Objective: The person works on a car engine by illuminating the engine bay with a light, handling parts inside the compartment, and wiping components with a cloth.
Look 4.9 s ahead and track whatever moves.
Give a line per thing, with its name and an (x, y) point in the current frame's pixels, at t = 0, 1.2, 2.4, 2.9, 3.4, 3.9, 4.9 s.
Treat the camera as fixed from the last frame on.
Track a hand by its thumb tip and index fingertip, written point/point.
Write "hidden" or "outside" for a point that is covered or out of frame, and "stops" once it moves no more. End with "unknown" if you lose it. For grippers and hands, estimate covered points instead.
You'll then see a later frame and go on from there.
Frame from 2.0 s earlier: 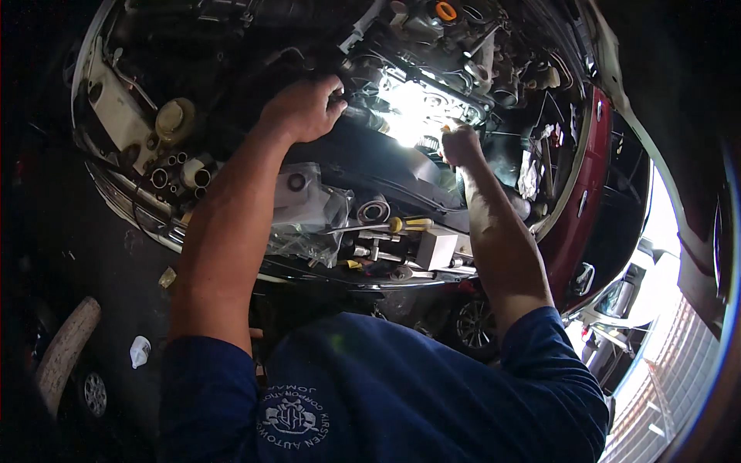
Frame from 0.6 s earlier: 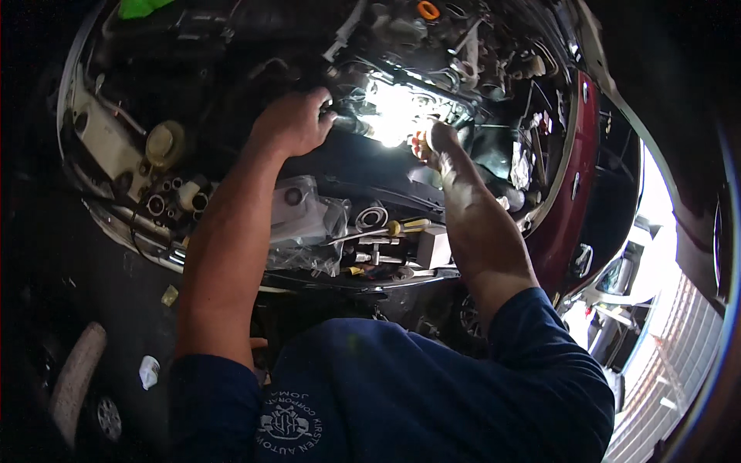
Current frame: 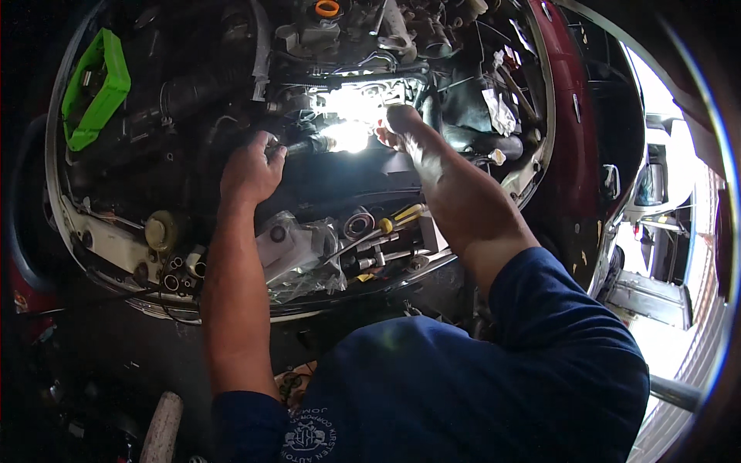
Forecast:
handheld work light with bulb: (315, 144) (310, 146) (310, 146) (310, 146) (312, 142) (305, 147) (299, 138)
orange-handled screwdriver: (383, 123) (388, 123) (393, 123) (395, 125) hidden hidden (409, 130)
left hand: (283, 149)/(272, 142) (284, 148)/(274, 142) (284, 148)/(272, 140) (285, 147)/(272, 139) (280, 149)/(268, 139) (265, 152)/(254, 145) (281, 155)/(285, 139)
right hand: (386, 112)/(381, 113) (386, 113)/(382, 115) (389, 119)/(387, 120) (392, 113)/(387, 117) (397, 130)/(395, 128) (370, 123)/(370, 126) (392, 117)/(390, 110)

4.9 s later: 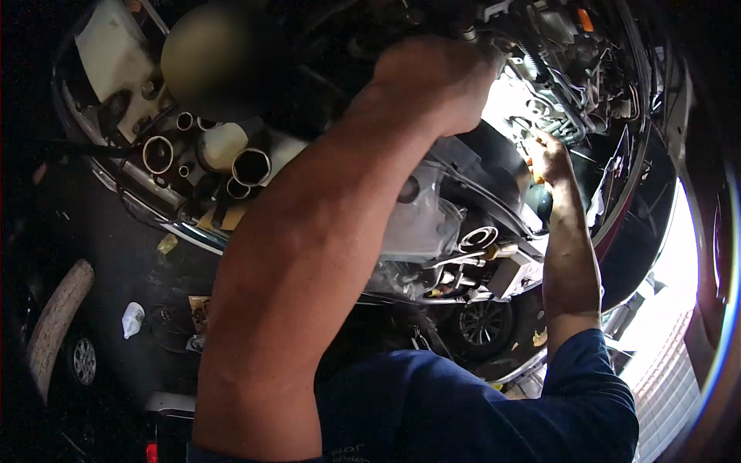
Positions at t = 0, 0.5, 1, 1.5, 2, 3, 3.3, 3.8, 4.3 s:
handheld work light with bulb: (496, 95) (498, 96) (501, 97) (504, 98) (495, 99) (476, 106) (478, 105) (484, 109) (492, 115)
orange-handled screwdriver: (531, 162) (541, 178) (542, 177) (538, 171) (532, 172) hidden hidden hidden (470, 126)
left hand: (459, 90)/(468, 76) (477, 90)/(481, 83) (478, 93)/(481, 81) (489, 84)/(485, 68) (478, 88)/(476, 59) (459, 74)/(463, 48) (475, 83)/(481, 58) (486, 100)/(490, 78) (488, 107)/(492, 85)
right hand: (530, 140)/(526, 130) (534, 155)/(531, 155) (541, 147)/(535, 150) (536, 143)/(526, 143) (524, 148)/(516, 133) (501, 119)/(494, 118) (498, 112)/(491, 115) (511, 129)/(498, 125) (491, 104)/(480, 112)

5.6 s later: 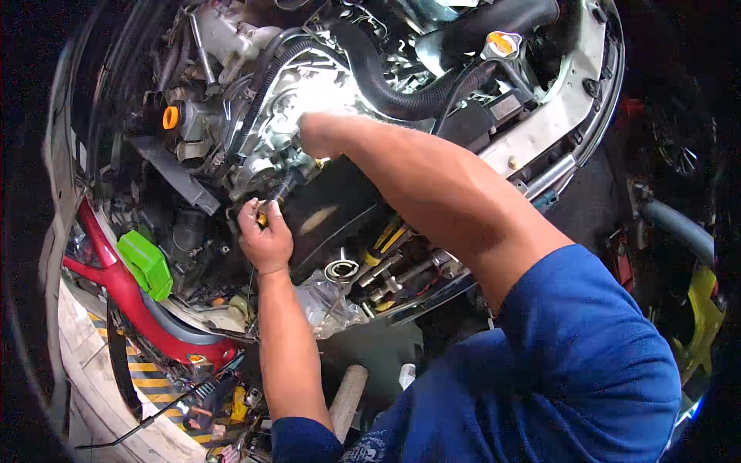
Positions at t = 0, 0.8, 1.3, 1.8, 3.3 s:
handheld work light with bulb: (293, 178) (274, 173) (277, 178) (273, 179) (271, 180)
orange-handled screwdriver: (320, 161) (300, 152) hidden hidden hidden
left hand: (272, 203)/(255, 200) (235, 180)/(217, 179) (237, 187)/(222, 189) (238, 186)/(223, 189) (232, 186)/(218, 191)
right hand: (319, 142)/(317, 142) (322, 143)/(317, 142) (314, 147)/(311, 150) (307, 150)/(308, 151) (309, 158)/(310, 158)

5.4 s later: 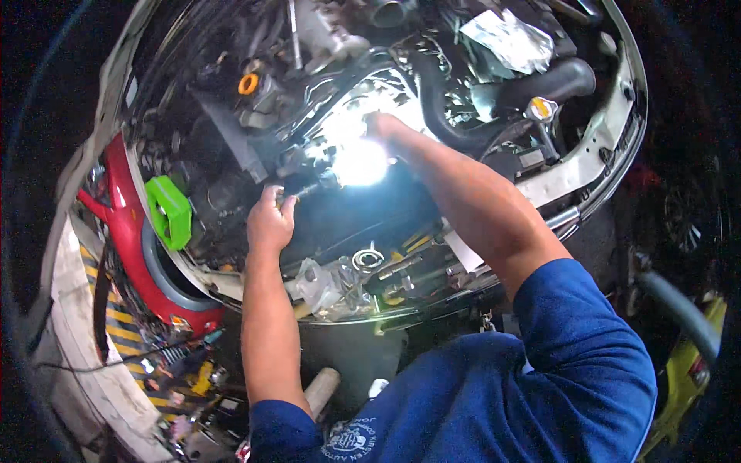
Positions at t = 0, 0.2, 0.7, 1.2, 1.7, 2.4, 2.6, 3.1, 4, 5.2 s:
handheld work light with bulb: (324, 182) (326, 188) (303, 206) (302, 211) (286, 227) (286, 227) (286, 227) (286, 227) (286, 227) (295, 216)
orange-handled screwdriver: hidden hidden (399, 123) (540, 180) (544, 191) (514, 187) (529, 206) stops
dark cloth rag: hidden hidden hidden hidden hidden hidden hidden (498, 321) (498, 339) (498, 258)
left hand: (291, 196)/(278, 189) (295, 203)/(283, 194) (287, 220)/(284, 214) (276, 231)/(276, 224) (268, 239)/(256, 232) (342, 338)/(327, 326) (367, 344)/(354, 329) (326, 361)/(316, 348) (414, 375)/(414, 351) (285, 225)/(271, 219)
right hand: (364, 131)/(362, 122) (370, 135)/(370, 123) (402, 132)/(396, 116) (539, 203)/(529, 178) (543, 202)/(540, 185) (524, 198)/(516, 177) (544, 216)/(550, 192) (510, 321)/(513, 318) (518, 346)/(508, 332) (519, 261)/(517, 252)

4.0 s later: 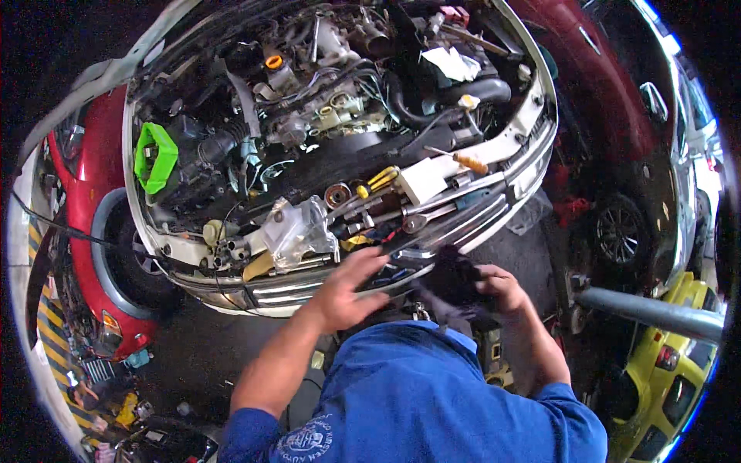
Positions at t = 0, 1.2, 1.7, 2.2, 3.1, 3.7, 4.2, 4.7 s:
handheld work light with bulb: (258, 190) (269, 183) (270, 186) (260, 185) (261, 183) (268, 181) (262, 161) (255, 155)
dark cloth rag: (454, 285) (443, 210) (433, 212) (419, 201) (414, 202) (403, 195) (406, 197) (402, 193)
left hand: (381, 298)/(382, 262) (257, 191)/(244, 188) (254, 198)/(250, 199) (247, 195)/(240, 194) (240, 197)/(243, 190) (251, 184)/(244, 181) (230, 178)/(230, 171) (214, 172)/(218, 171)
right hand: (474, 285)/(461, 279) (461, 206)/(458, 202) (449, 218)/(444, 201) (434, 208)/(422, 194) (430, 210)/(419, 192) (422, 203)/(408, 189) (424, 202)/(410, 188) (416, 200)/(407, 189)

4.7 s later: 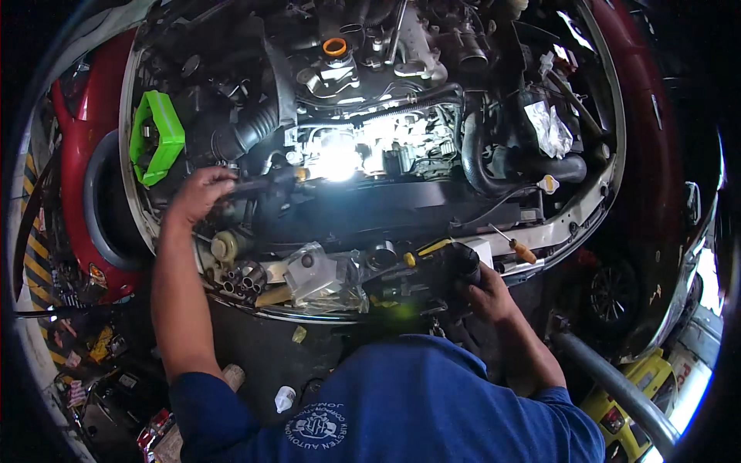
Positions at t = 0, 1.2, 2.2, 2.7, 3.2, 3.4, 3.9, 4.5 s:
handheld work light with bulb: (287, 177) (277, 175) (291, 196) (302, 184) (311, 191) (323, 186) (322, 191) (308, 189)
left hand: (231, 187)/(235, 181) (229, 176)/(227, 161) (265, 205)/(261, 192) (257, 199)/(254, 186) (271, 206)/(266, 193) (283, 200)/(276, 188) (290, 201)/(284, 191) (266, 200)/(260, 190)

